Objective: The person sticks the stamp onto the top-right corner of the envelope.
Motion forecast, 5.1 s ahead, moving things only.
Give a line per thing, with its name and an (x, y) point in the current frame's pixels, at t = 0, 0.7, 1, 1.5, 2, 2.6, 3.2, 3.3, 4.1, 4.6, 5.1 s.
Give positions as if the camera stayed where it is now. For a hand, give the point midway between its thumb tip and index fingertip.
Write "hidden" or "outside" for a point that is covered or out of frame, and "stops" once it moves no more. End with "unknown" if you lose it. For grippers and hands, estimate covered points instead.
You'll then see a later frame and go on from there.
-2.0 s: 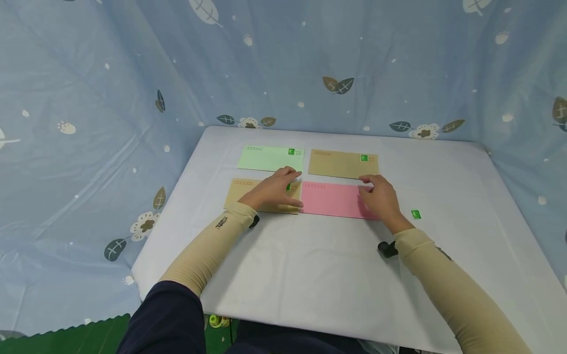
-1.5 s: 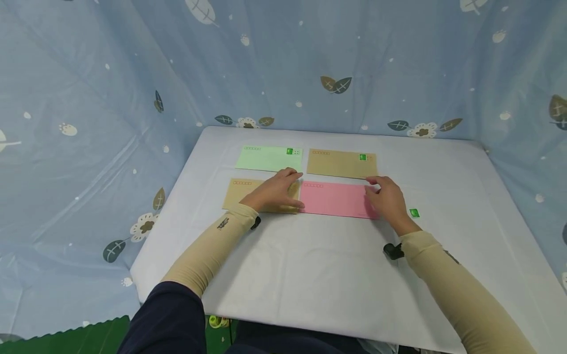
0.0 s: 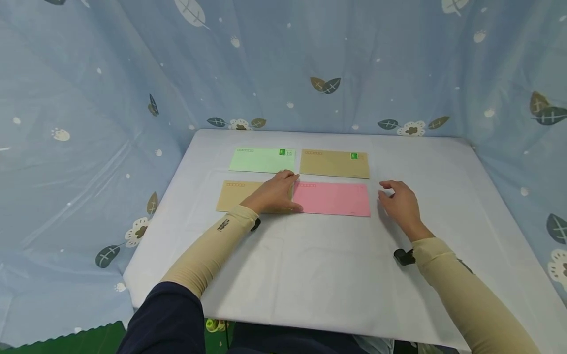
green postage stamp: (405, 208) (405, 208) (405, 208) (405, 208) (404, 204) (403, 203) (403, 202) (403, 202) (399, 199) (396, 197) (393, 196)
right hand: (382, 188) (396, 195) (403, 199) (407, 203) (406, 205) (404, 204) (407, 201) (406, 201) (404, 198) (402, 196) (399, 195)

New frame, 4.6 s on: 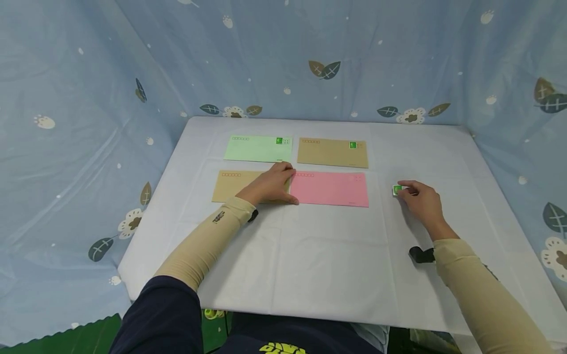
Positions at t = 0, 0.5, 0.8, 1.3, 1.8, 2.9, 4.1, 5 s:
green postage stamp: (397, 188) (394, 187) (391, 185) (387, 184) (383, 181) (374, 179) (365, 176) (359, 176)
right hand: (402, 187) (399, 186) (396, 184) (391, 182) (387, 180) (378, 177) (368, 173) (362, 173)

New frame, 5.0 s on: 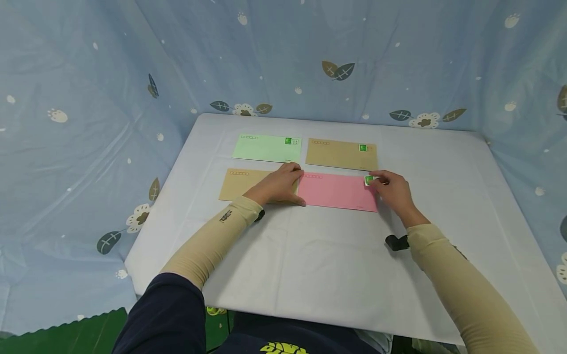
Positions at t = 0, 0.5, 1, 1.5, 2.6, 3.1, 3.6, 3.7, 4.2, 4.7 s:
green postage stamp: (369, 180) (364, 180) (362, 181) (361, 180) (359, 187) (358, 188) (358, 187) stops
right hand: (372, 178) (368, 179) (366, 179) (364, 179) (363, 180) (362, 186) (360, 188) (360, 187) stops

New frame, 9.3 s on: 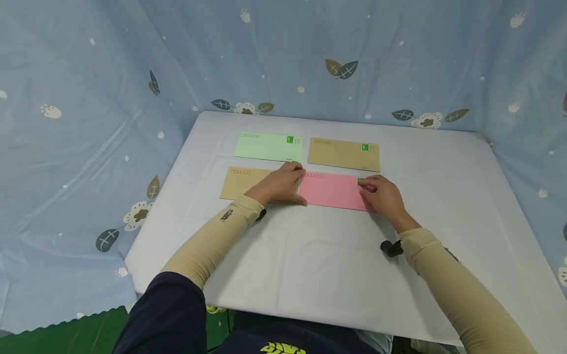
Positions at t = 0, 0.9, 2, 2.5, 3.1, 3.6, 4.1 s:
right hand: (361, 188) (361, 187) (361, 186) (361, 186) (362, 186) (362, 185) (367, 178)

